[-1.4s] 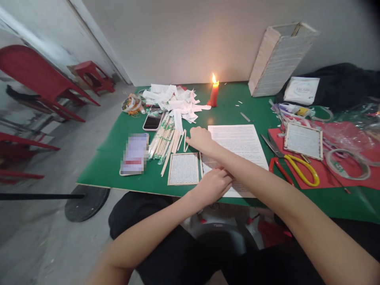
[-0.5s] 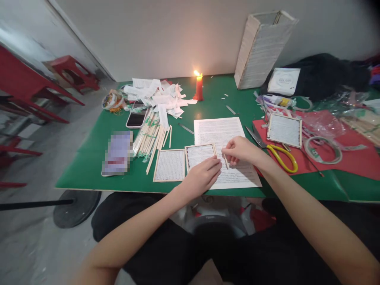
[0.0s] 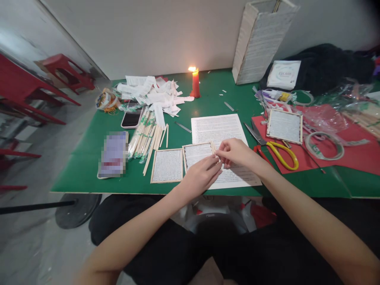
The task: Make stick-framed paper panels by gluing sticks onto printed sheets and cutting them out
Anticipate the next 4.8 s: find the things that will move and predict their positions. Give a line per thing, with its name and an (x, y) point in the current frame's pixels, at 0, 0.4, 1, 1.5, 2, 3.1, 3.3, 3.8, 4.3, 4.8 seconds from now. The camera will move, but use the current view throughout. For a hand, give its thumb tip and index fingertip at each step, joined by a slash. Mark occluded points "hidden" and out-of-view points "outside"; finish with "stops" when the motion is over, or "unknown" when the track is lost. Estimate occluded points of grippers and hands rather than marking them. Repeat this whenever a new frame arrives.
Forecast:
pair of short wooden sticks: (217, 155) (215, 152) (215, 151) (214, 150) (215, 152) (234, 155) (237, 155) (238, 154) (230, 148) (220, 153)
pair of short wooden sticks: (166, 135) (166, 135) (166, 135) (166, 135) (166, 135) (166, 135) (166, 135) (166, 129) (163, 124) (132, 116)
stick-framed paper panel: (198, 155) (198, 155) (198, 155) (198, 155) (198, 156) (200, 159) (200, 159) (200, 159) (200, 159) (206, 164)
left hand: (221, 172)/(225, 166) (223, 170)/(223, 167) (224, 172)/(224, 167) (222, 172)/(224, 167) (221, 172)/(224, 166) (163, 135)/(161, 136) (158, 128)/(158, 130) (163, 134)/(167, 136) (158, 130)/(162, 134) (136, 120)/(140, 118)
right hand: (216, 155)/(220, 156) (215, 151)/(222, 150) (215, 152)/(222, 152) (213, 148)/(221, 150) (213, 151)/(220, 150) (238, 158)/(239, 159) (241, 158)/(241, 159) (245, 159)/(244, 161) (229, 141)/(230, 150) (222, 160)/(227, 161)

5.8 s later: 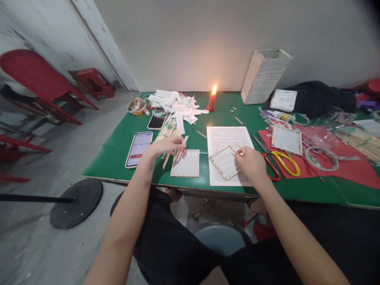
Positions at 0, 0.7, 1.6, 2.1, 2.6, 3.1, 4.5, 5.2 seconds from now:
pair of short wooden sticks: (240, 150) (244, 145) (195, 159) (238, 154) (243, 155) (247, 152) (245, 156) (244, 160)
pair of short wooden sticks: (182, 148) (204, 154) (173, 135) (203, 139) (225, 130) (226, 129) (212, 156) (217, 154)
stick-framed paper panel: (227, 162) (221, 159) (179, 161) stops
left hand: (189, 148)/(183, 148) (208, 153)/(205, 156) (177, 140)/(172, 145) (204, 142)/(203, 145) (225, 132)/(224, 134) (226, 131)/(226, 133) (218, 156)/(217, 147) (221, 159)/(221, 154)
right hand: (239, 154)/(238, 156) (228, 149)/(234, 154) (190, 160)/(195, 167) (229, 156)/(239, 161) (237, 158)/(239, 160) (238, 156)/(245, 160) (242, 152)/(244, 151) (234, 159)/(229, 157)

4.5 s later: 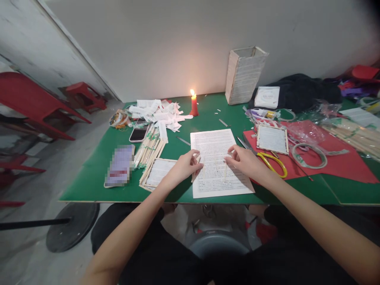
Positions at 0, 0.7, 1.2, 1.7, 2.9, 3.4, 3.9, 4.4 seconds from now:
pair of short wooden sticks: (226, 165) (221, 169) (234, 169) (237, 172) (233, 163) stops
pair of short wooden sticks: (197, 165) (204, 163) (213, 152) hidden hidden (194, 146) stops
translucent hot glue stick: (184, 142) (184, 142) (184, 142) (184, 142) (183, 142) (200, 109) (199, 87) (198, 88)
left hand: (202, 165)/(201, 155) (205, 168)/(205, 163) (203, 155)/(208, 157) unknown
right hand: (226, 158)/(229, 157) (218, 167)/(214, 165) (227, 168)/(227, 171) (232, 166)/(232, 169) (190, 144)/(189, 148) (205, 116)/(208, 117) (207, 80)/(207, 83) (204, 83)/(203, 85)

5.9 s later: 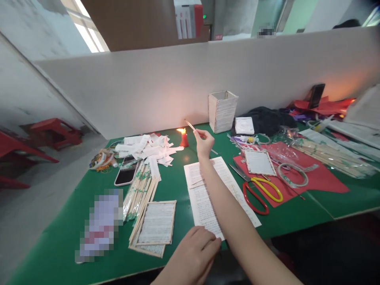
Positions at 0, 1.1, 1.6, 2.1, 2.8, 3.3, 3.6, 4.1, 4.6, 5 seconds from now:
translucent hot glue stick: (191, 127) (187, 137) stops
right hand: (196, 131)/(195, 132) (186, 137)/(185, 139) stops

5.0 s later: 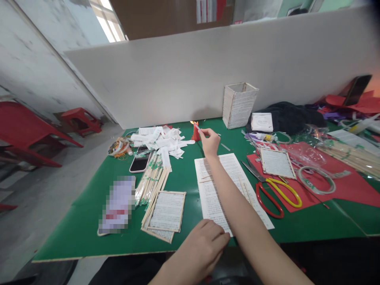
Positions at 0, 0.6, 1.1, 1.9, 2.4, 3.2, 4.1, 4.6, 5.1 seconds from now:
translucent hot glue stick: (198, 129) (198, 129) (198, 129) (198, 128) (198, 129) (201, 126) (205, 120) (241, 132) (229, 147)
left hand: (222, 245)/(231, 246) (222, 246)/(231, 245) (222, 245)/(230, 246) (222, 245)/(231, 246) (222, 245)/(231, 246) (221, 245)/(231, 246) (222, 241)/(230, 242) (226, 236)/(232, 235) (227, 230)/(234, 220)
right hand: (200, 130)/(199, 133) (200, 131)/(199, 133) (201, 130)/(199, 133) (201, 130)/(199, 133) (201, 131)/(199, 133) (203, 127)/(201, 130) (209, 122)/(209, 123) (247, 133)/(250, 135) (238, 148)/(237, 147)

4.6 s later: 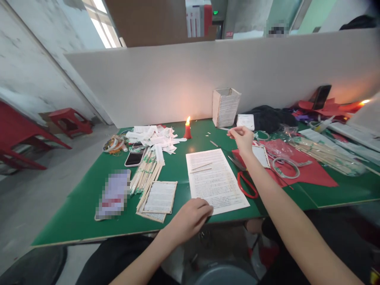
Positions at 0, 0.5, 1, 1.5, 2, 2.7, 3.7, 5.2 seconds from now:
translucent hot glue stick: (225, 129) (215, 142) (203, 151) (200, 152) (200, 153) (204, 153) (210, 152) (211, 148)
left hand: (209, 212)/(215, 212) (211, 209)/(218, 201) (209, 210)/(216, 201) (209, 209)/(217, 201) (209, 209)/(217, 201) (209, 209)/(218, 201) (209, 209)/(217, 201) (203, 170)/(206, 174)
right hand: (230, 130)/(232, 131) (222, 142)/(222, 142) (208, 149)/(210, 149) (204, 151)/(205, 152) (204, 152)/(204, 153) (207, 152)/(206, 154) (217, 152)/(213, 155) (214, 144)/(212, 150)

